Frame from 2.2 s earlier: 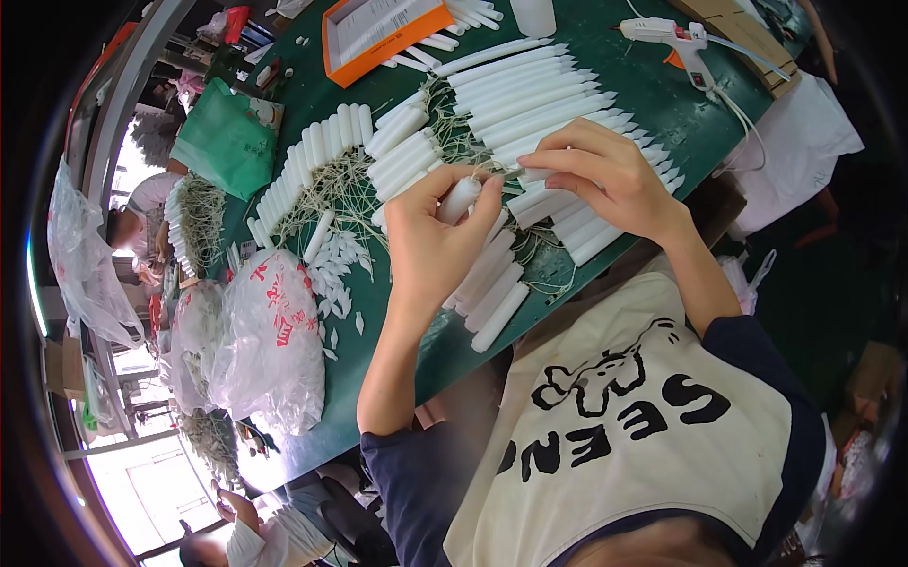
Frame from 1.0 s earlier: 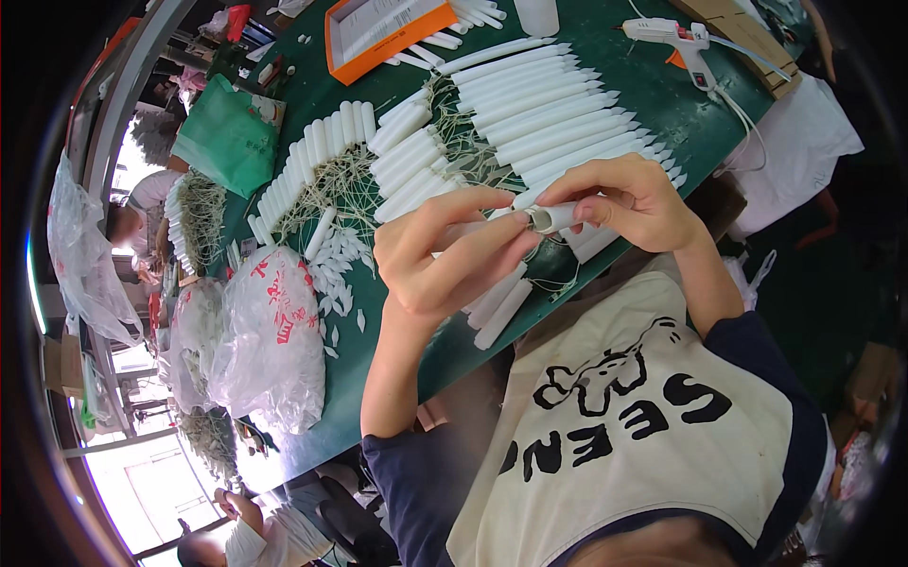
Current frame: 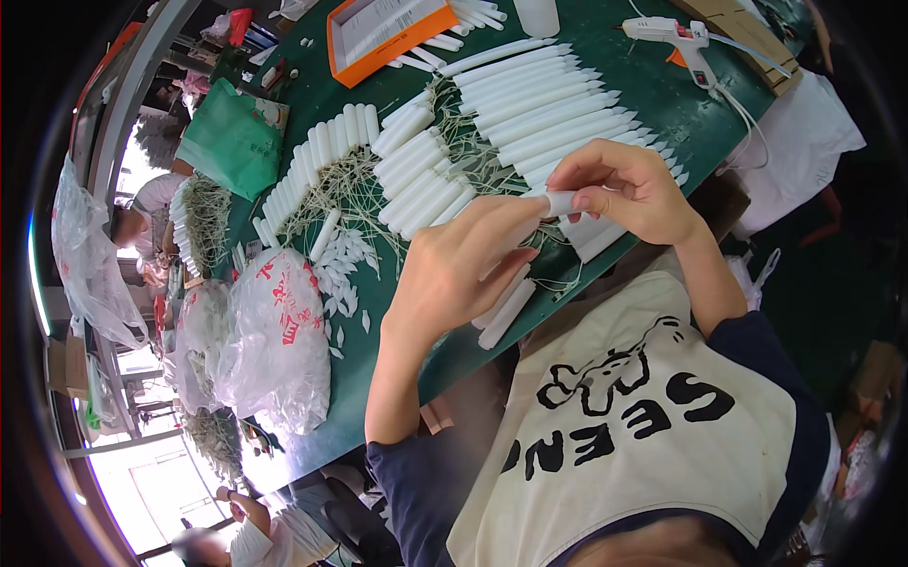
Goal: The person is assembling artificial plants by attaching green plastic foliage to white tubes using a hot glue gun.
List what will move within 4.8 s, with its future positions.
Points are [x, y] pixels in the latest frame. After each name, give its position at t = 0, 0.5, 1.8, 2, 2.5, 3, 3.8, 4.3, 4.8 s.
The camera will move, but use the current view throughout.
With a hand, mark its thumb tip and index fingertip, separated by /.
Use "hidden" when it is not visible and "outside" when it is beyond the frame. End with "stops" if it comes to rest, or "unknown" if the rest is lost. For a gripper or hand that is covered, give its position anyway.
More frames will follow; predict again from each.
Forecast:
short white tube with wire: [490, 265] [470, 209] [464, 222] [464, 222] [464, 222] hidden hidden hidden hidden
long pointed white candle tube: [566, 203] [529, 179] [537, 180] stops
short white tube with wire: hidden hidden [451, 197] [449, 195] [448, 200] [447, 209] [456, 178] [441, 186] [448, 201]
long pointed white candle tube: hidden hidden [521, 157] [520, 155] [520, 145] [524, 147] [526, 142] [527, 128] [539, 152]
left hand: [528, 252]/[539, 211] [482, 218]/[475, 189] [452, 208]/[441, 189] [449, 204]/[437, 188] [449, 203]/[440, 184] [460, 219]/[450, 189] [466, 186]/[455, 165] [456, 187]/[448, 142] [474, 194]/[476, 160]
right hand: [573, 204]/[552, 184] [533, 189]/[518, 173] [535, 161]/[517, 148] [538, 155]/[515, 144] [533, 151]/[511, 138] [538, 152]/[516, 140] [529, 172]/[526, 154] [539, 137]/[511, 114] [544, 162]/[513, 135]

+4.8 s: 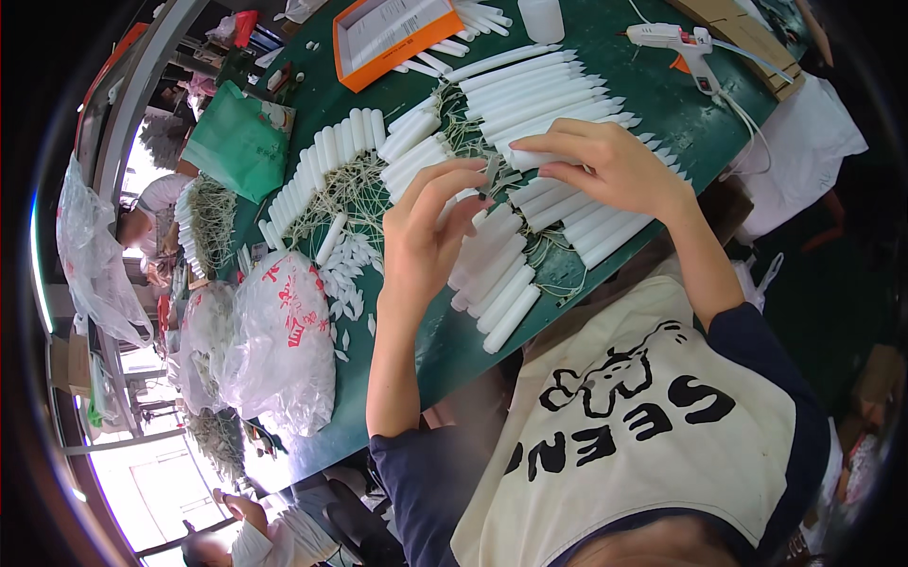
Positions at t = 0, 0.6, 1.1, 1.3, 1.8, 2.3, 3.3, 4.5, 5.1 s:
short white tube with wire: [454, 207] [456, 207] [464, 205] [462, 204] [461, 219] [488, 223] [470, 205] [446, 209] [446, 209]
long pointed white candle tube: [543, 159] [537, 180] [537, 183] [537, 180] [539, 177] [537, 189] [524, 178] [534, 186] [535, 185]
left hand: [479, 201]/[482, 166] [484, 187]/[487, 172] [503, 185]/[497, 166] [499, 175]/[468, 157] [497, 196]/[480, 173] [529, 221]/[513, 190] [464, 220]/[474, 190] [528, 335]/[505, 219] [519, 332]/[509, 222]
right hand: [548, 168]/[518, 141] [548, 193]/[511, 160] [548, 194]/[510, 161] [546, 194]/[510, 160] [551, 190]/[515, 159] [552, 194]/[514, 170] [549, 174]/[507, 172] [563, 246]/[523, 191] [611, 276]/[540, 200]

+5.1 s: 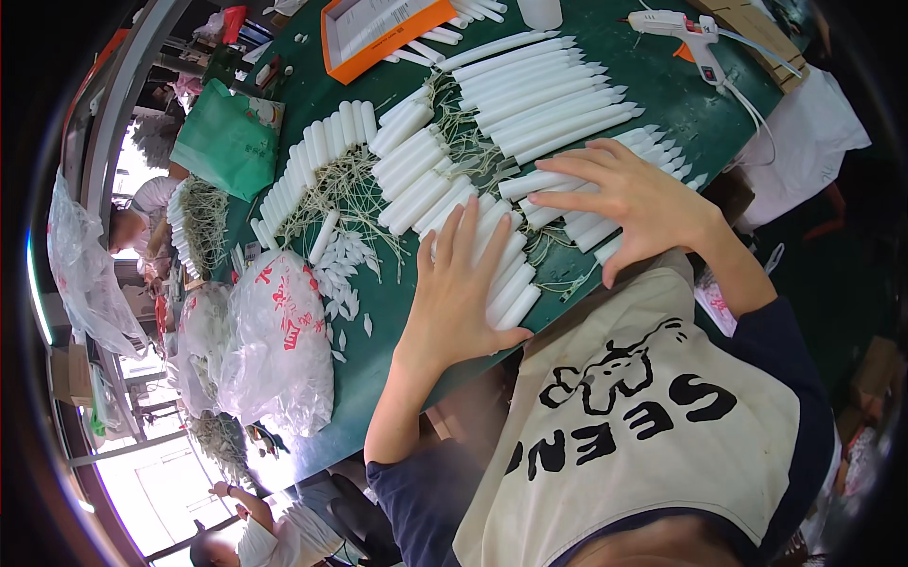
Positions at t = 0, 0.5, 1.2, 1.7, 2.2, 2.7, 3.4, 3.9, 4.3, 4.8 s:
long pointed white candle tube: [536, 183] [534, 178] [538, 173] [531, 162] [531, 162] [531, 162] [531, 162] hidden hidden hidden
short white tube with wire: [418, 206] [418, 206] [418, 206] [418, 206] [418, 206] [418, 206] [437, 175] [442, 174] [438, 159] [444, 182]
long pointed white candle tube: [570, 137] [570, 137] [570, 137] [570, 137] hidden hidden [523, 148] [519, 145] [515, 131] [507, 126]
row of pointed white candle tubes: [599, 211] [594, 203] [592, 196] [589, 190] [586, 188] [582, 197] stops
left hand: [518, 329]/[508, 217] [523, 314]/[506, 214] [536, 317]/[507, 213] [534, 329]/[538, 262] [540, 319]/[518, 232] [517, 273]/[480, 194] [441, 201]/[445, 188] [444, 189]/[431, 174] [446, 164]/[430, 151] [465, 178]/[442, 160]
right hand: [613, 272]/[540, 194] [606, 253]/[545, 190] [627, 248]/[573, 180] [622, 232]/[568, 161] [611, 223]/[558, 147] [583, 196]/[540, 129] [550, 142]/[537, 131] [534, 145]/[521, 136] [524, 151]/[501, 134] [528, 136]/[496, 121]

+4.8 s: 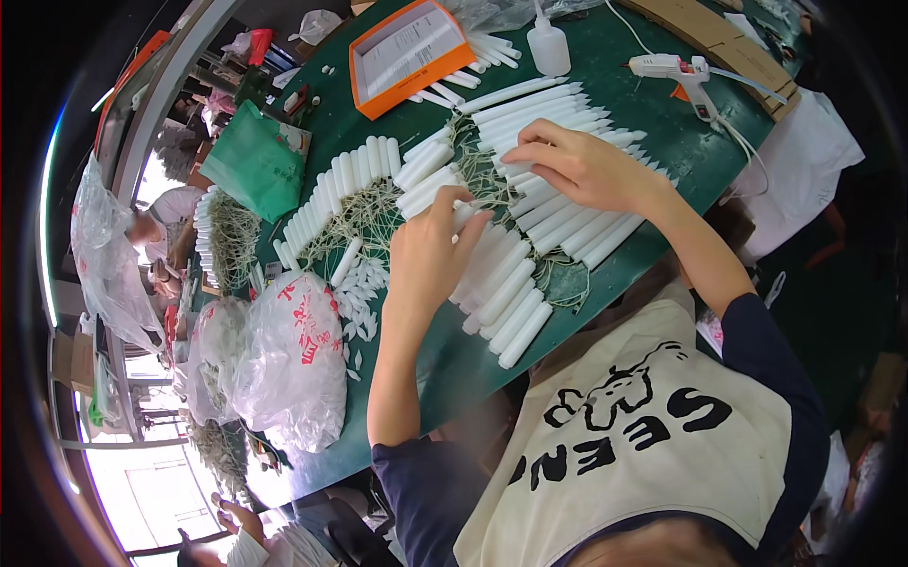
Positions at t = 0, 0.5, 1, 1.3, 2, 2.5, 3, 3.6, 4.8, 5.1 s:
short white tube with wire: [463, 215] [479, 233] [476, 232] [479, 252] [463, 247] [468, 261] [461, 263] [503, 254] [517, 269] [523, 249]
long pointed white candle tube: [522, 164] [553, 203] [556, 217] [556, 202] [550, 222] [554, 222] [563, 212] [564, 215] [587, 223] [591, 211]
left hand: [482, 212]/[462, 195] [507, 224]/[509, 184] [499, 237]/[527, 217] [519, 256]/[522, 224] [493, 211]/[495, 217] [505, 228]/[500, 230] [499, 227]/[488, 217] [521, 230]/[520, 218] [545, 251]/[557, 226] [542, 254]/[555, 212]
right hand: [538, 175]/[511, 161] [540, 216]/[519, 199] [545, 239]/[520, 219] [545, 221]/[523, 201] [528, 237]/[517, 210] [535, 233]/[528, 217] [547, 234]/[517, 191] [554, 233]/[516, 184] [564, 250]/[584, 213] [567, 239]/[586, 202]

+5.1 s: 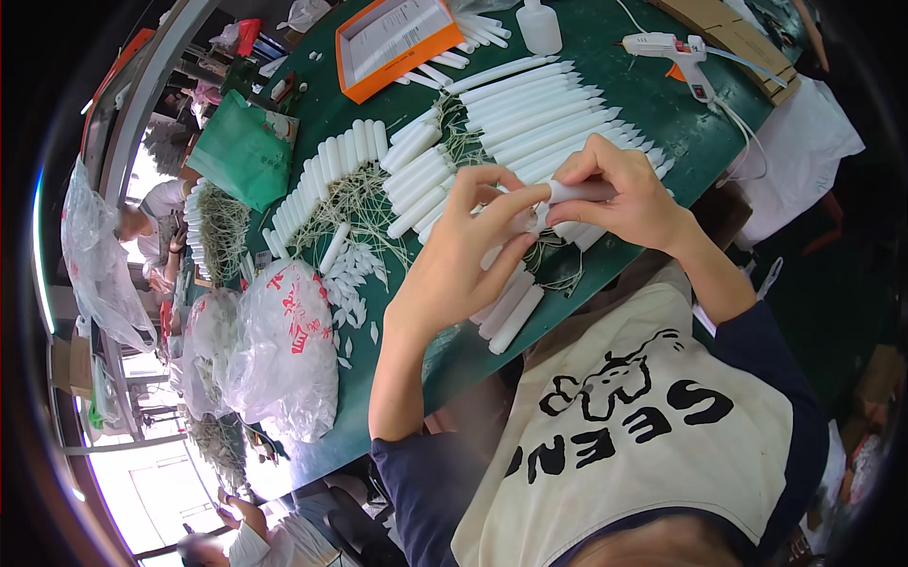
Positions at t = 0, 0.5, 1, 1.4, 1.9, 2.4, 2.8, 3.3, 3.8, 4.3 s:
short white tube with wire: [511, 231] [489, 211] [498, 227] [476, 195] [475, 201] [474, 206] [463, 208] [463, 208] hidden hidden
long pointed white candle tube: [582, 191] [569, 184] [561, 188] [542, 168] [520, 174] [519, 171] [521, 166] [521, 166] hidden hidden
short white tube with wire: hidden hidden hidden hidden [412, 214] [412, 214] [445, 185] [442, 182] [444, 170] [454, 196]
long pointed white candle tube: hidden hidden hidden hidden hidden hidden [517, 152] [517, 151] [519, 148] [536, 159]
left hand: [531, 236]/[544, 192] [511, 213]/[511, 181] [521, 222]/[531, 192] [494, 202]/[486, 175] [472, 207]/[481, 185] [468, 210]/[474, 196] [451, 202]/[441, 182] [442, 193]/[436, 176] [451, 172]/[445, 160] [491, 188]/[468, 167]
right hand: [557, 220]/[577, 182] [562, 200]/[559, 177] [564, 194]/[561, 184] [536, 174]/[523, 166] [539, 172]/[506, 173] [535, 169]/[509, 167] [531, 153]/[518, 145] [528, 158]/[506, 141] [529, 151]/[506, 139] [528, 169]/[502, 150]

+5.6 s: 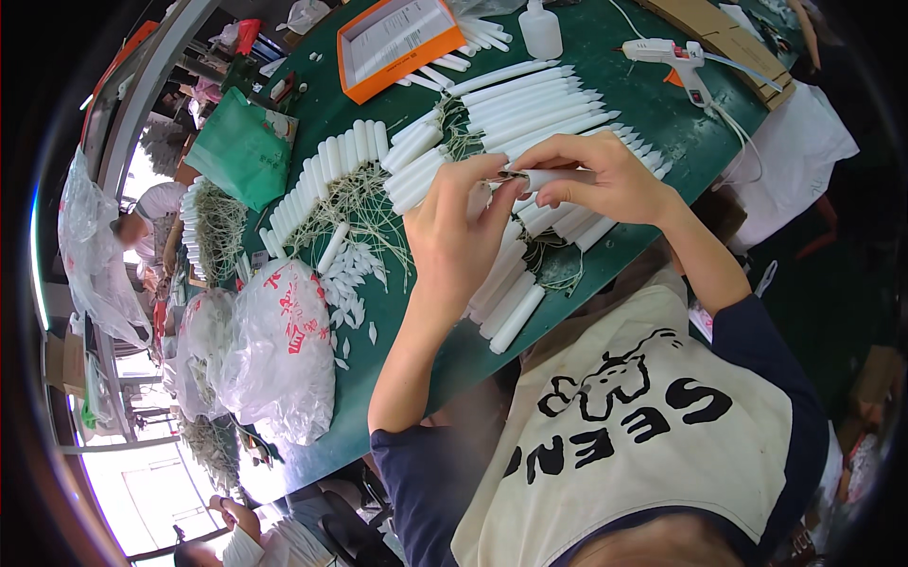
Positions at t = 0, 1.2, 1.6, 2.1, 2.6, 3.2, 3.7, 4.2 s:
short white tube with wire: [478, 201] [501, 224] [461, 199] [464, 188] [463, 196] stops
long pointed white candle tube: [556, 179] [552, 193] [527, 173] [508, 172] [505, 166] [516, 158] stops
short white tube with wire: hidden hidden hidden hidden [418, 186] [443, 167] stops
left hand: [517, 180]/[504, 163] [523, 234]/[520, 193] [481, 207]/[467, 179] [462, 202]/[470, 173] [455, 201]/[463, 181] [447, 181]/[438, 165] [447, 182]/[435, 170] [444, 172]/[433, 161]
right hand: [543, 193]/[516, 165] [546, 207]/[530, 166] [517, 191]/[514, 169] [509, 169]/[489, 164] [514, 166]/[503, 163] [522, 136]/[514, 129] stops

